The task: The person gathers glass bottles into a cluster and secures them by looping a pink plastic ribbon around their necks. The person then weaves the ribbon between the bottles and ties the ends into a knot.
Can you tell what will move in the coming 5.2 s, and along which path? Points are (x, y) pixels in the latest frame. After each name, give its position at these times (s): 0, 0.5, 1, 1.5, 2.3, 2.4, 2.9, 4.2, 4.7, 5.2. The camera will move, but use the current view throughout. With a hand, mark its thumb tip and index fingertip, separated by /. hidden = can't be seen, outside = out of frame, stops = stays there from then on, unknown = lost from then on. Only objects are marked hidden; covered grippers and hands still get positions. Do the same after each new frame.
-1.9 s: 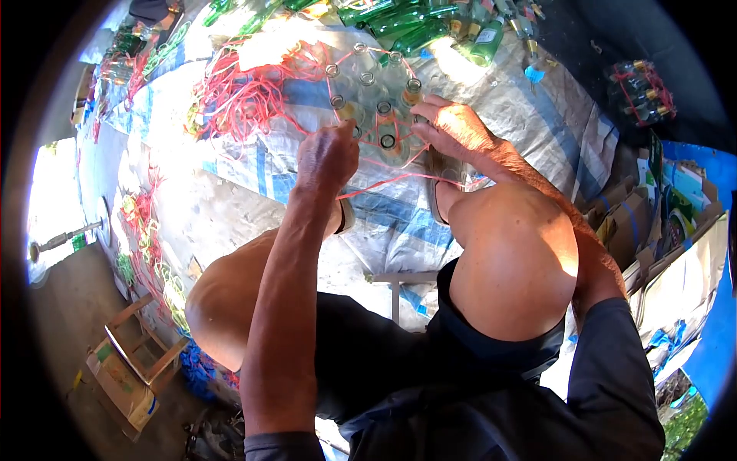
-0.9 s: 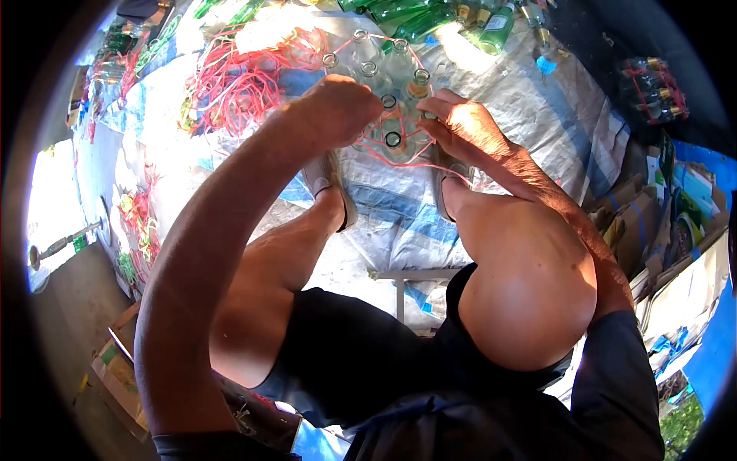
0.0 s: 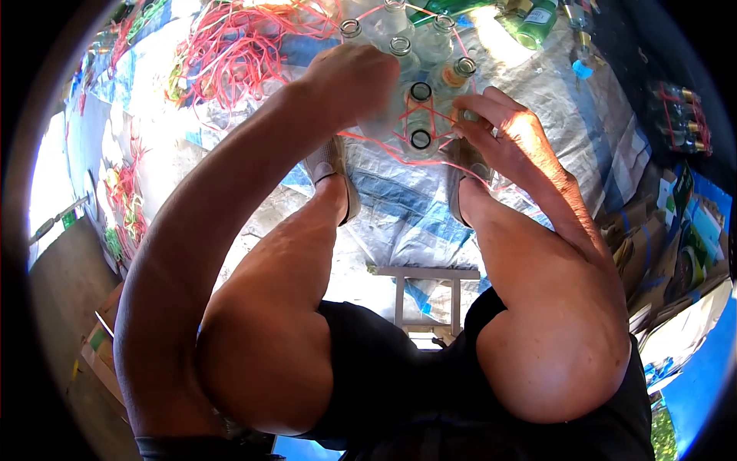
bundle of clear glass bottles: (409, 81) (400, 77) (389, 71) (357, 62) (357, 62) (357, 62) (357, 62) (357, 62) (380, 66) (401, 71)
pink plastic ribbon: (412, 111) (398, 116) (395, 120) (358, 105) (361, 101) (363, 100) (380, 101) stops
left hand: (379, 98)/(374, 91) (365, 107)/(355, 106) (347, 119)/(345, 121) (356, 112)/(352, 117) (369, 95)/(371, 101) (370, 101)/(372, 105) (371, 99)/(375, 106) (363, 106)/(366, 114) (345, 104)/(337, 88) (347, 90)/(354, 60)
right hand: (460, 129)/(461, 105) (461, 128)/(458, 104) (461, 123)/(456, 98) (380, 96)/(368, 96) (389, 102)/(377, 95) (393, 102)/(385, 94) (409, 103)/(420, 96) (428, 77)/(429, 76) (455, 111)/(458, 98) (461, 124)/(466, 110)

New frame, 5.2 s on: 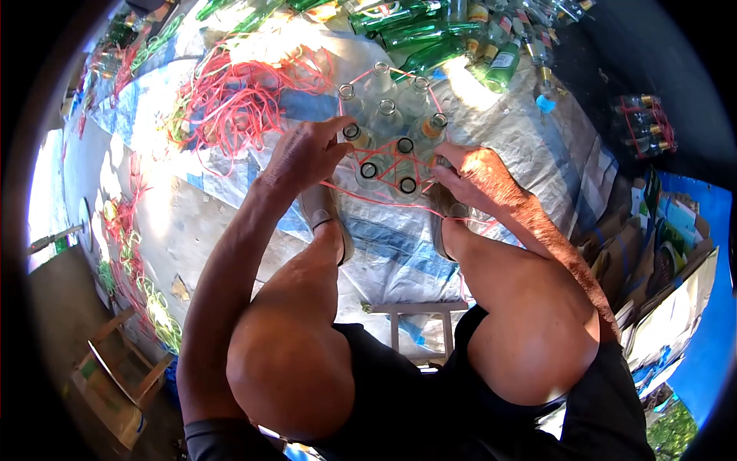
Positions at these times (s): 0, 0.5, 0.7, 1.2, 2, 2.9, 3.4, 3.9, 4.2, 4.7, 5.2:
bundle of clear glass bottles: (391, 131) (401, 140) (400, 146) (397, 155) (402, 161) (393, 168) (393, 167) (389, 162) (394, 156) (398, 164) (395, 167)
pink plastic ribbon: (374, 153) (386, 165) (399, 170) (418, 178) (423, 180) (426, 183) (429, 188) (426, 190) (426, 187) (418, 179) (414, 176)
left hand: (348, 146)/(353, 120) (363, 163)/(361, 145) (371, 180)/(362, 171) (403, 202)/(386, 200) (416, 208)/(394, 208) (423, 207)/(412, 202) (420, 212)/(406, 198) (415, 213)/(402, 210) (405, 198)/(400, 197) (393, 184)/(385, 184) (388, 192)/(387, 188)
right hand: (439, 170)/(442, 158) (454, 162)/(458, 149) (456, 149)/(455, 138) (455, 131)/(445, 124) (465, 140)/(447, 124) (444, 178)/(420, 159) (433, 187)/(422, 163) (429, 188)/(417, 154) (426, 185)/(426, 162) stops

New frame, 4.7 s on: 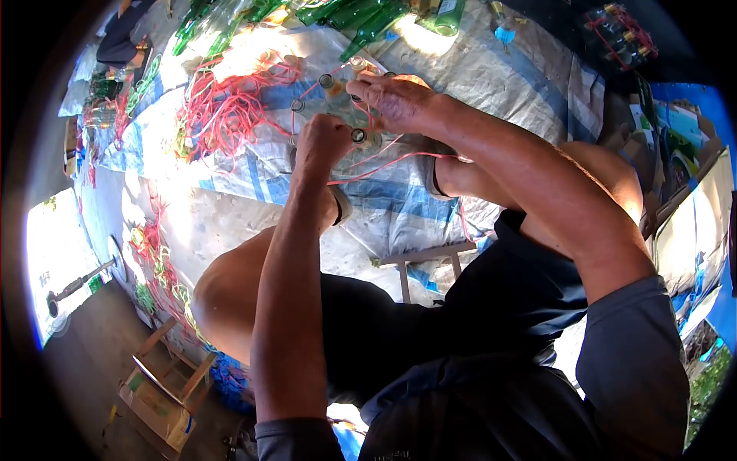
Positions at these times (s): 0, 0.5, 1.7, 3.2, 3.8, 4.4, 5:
bundle of clear glass bottles: (341, 108) (340, 112) (331, 121) (317, 128) stops
pink plastic ribbon: (368, 119) (360, 116) (351, 148) (342, 153) (339, 153) (340, 148) (339, 138)
left hand: (345, 128)/(342, 131) (341, 134)/(342, 133) (351, 147)/(348, 145) (346, 150)/(350, 154) (340, 151)/(349, 158) (340, 149)/(346, 149) (343, 149)/(349, 144)
right hand: (367, 120)/(361, 97) (368, 120)/(359, 97) (369, 120)/(354, 89) (355, 144)/(348, 153) (352, 143)/(341, 150) (343, 130)/(336, 129) (335, 113)/(328, 112)

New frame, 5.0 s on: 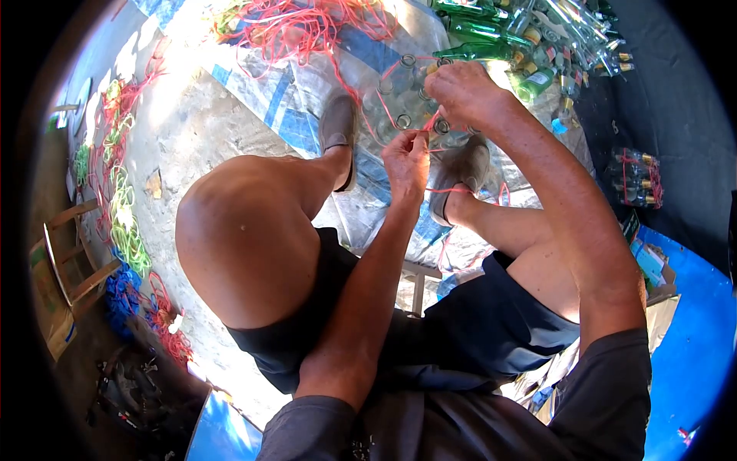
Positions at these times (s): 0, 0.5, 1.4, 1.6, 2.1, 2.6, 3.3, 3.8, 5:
left hand: (424, 133)/(430, 133) (427, 132)/(430, 130) (422, 130)/(430, 129) (424, 130)/(430, 129) (427, 130)/(433, 129) (419, 136)/(425, 134) (412, 145)/(412, 153) (415, 141)/(409, 147) (393, 127)/(390, 124)
right hand: (450, 102)/(444, 96) (442, 84)/(440, 83) (432, 78)/(431, 78) (426, 78)/(427, 78) (424, 81)/(419, 78) (430, 85)/(423, 86) (428, 136)/(431, 92) (429, 128)/(436, 103) (431, 135)/(434, 97)

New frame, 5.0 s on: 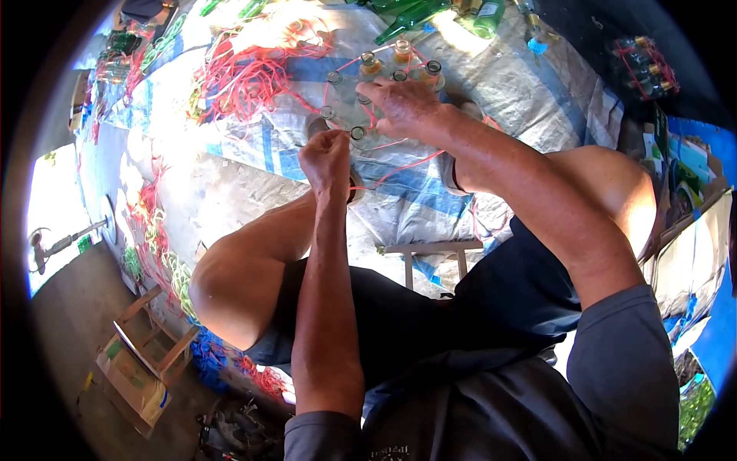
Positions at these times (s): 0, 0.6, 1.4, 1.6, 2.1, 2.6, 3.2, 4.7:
bundle of clear glass bottles: (371, 95) (366, 100) (350, 97) stops
pink plastic ribbon: (368, 124) (347, 141) (340, 132) (340, 129) (342, 125) (344, 122) (344, 124) (353, 109)
left hand: (344, 135)/(343, 133) (345, 146)/(344, 145) (342, 131)/(338, 135) (341, 128)/(342, 128) (346, 123)/(347, 126) (349, 116)/(351, 120) (346, 113)/(351, 125) (339, 120)/(352, 125)
right hand: (382, 124)/(365, 90) (382, 124)/(363, 89) (354, 114)/(344, 114) (354, 115)/(343, 120) (358, 112)/(346, 121) (356, 109)/(352, 114) (358, 106)/(361, 104) (373, 83)/(370, 74)

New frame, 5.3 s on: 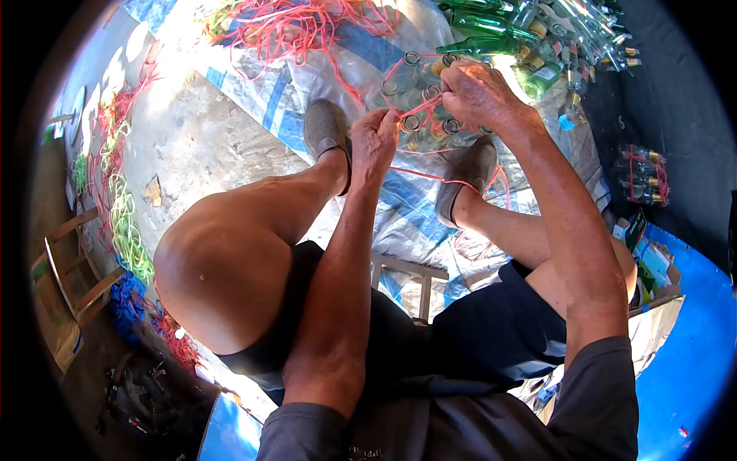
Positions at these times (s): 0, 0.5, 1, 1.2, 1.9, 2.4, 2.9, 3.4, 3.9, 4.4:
bundle of clear glass bottles: (427, 98) (427, 98) (427, 98) (427, 98) (427, 98) (436, 105) (446, 104) (447, 110) (456, 124) (458, 128)
pink plastic ribbon: (419, 107) (419, 105) (418, 101) (417, 102) (411, 108) (404, 110) (403, 108) (410, 124) (441, 156) (446, 157)
left hand: (395, 113)/(403, 117) (397, 113)/(405, 113) (395, 114)/(405, 116) (396, 113)/(405, 116) (392, 114)/(399, 117) (388, 115)/(382, 86) (386, 107)/(384, 84) (391, 123)/(388, 103) (428, 172)/(419, 155) (433, 171)/(422, 161)
right hand: (454, 93)/(455, 86) (453, 85)/(453, 81) (453, 83)/(448, 79) (455, 83)/(450, 82) (439, 78)/(436, 79) (440, 134)/(451, 121) (442, 139)/(451, 133) (452, 142)/(457, 136) (487, 141)/(481, 134) (481, 141)/(485, 125)

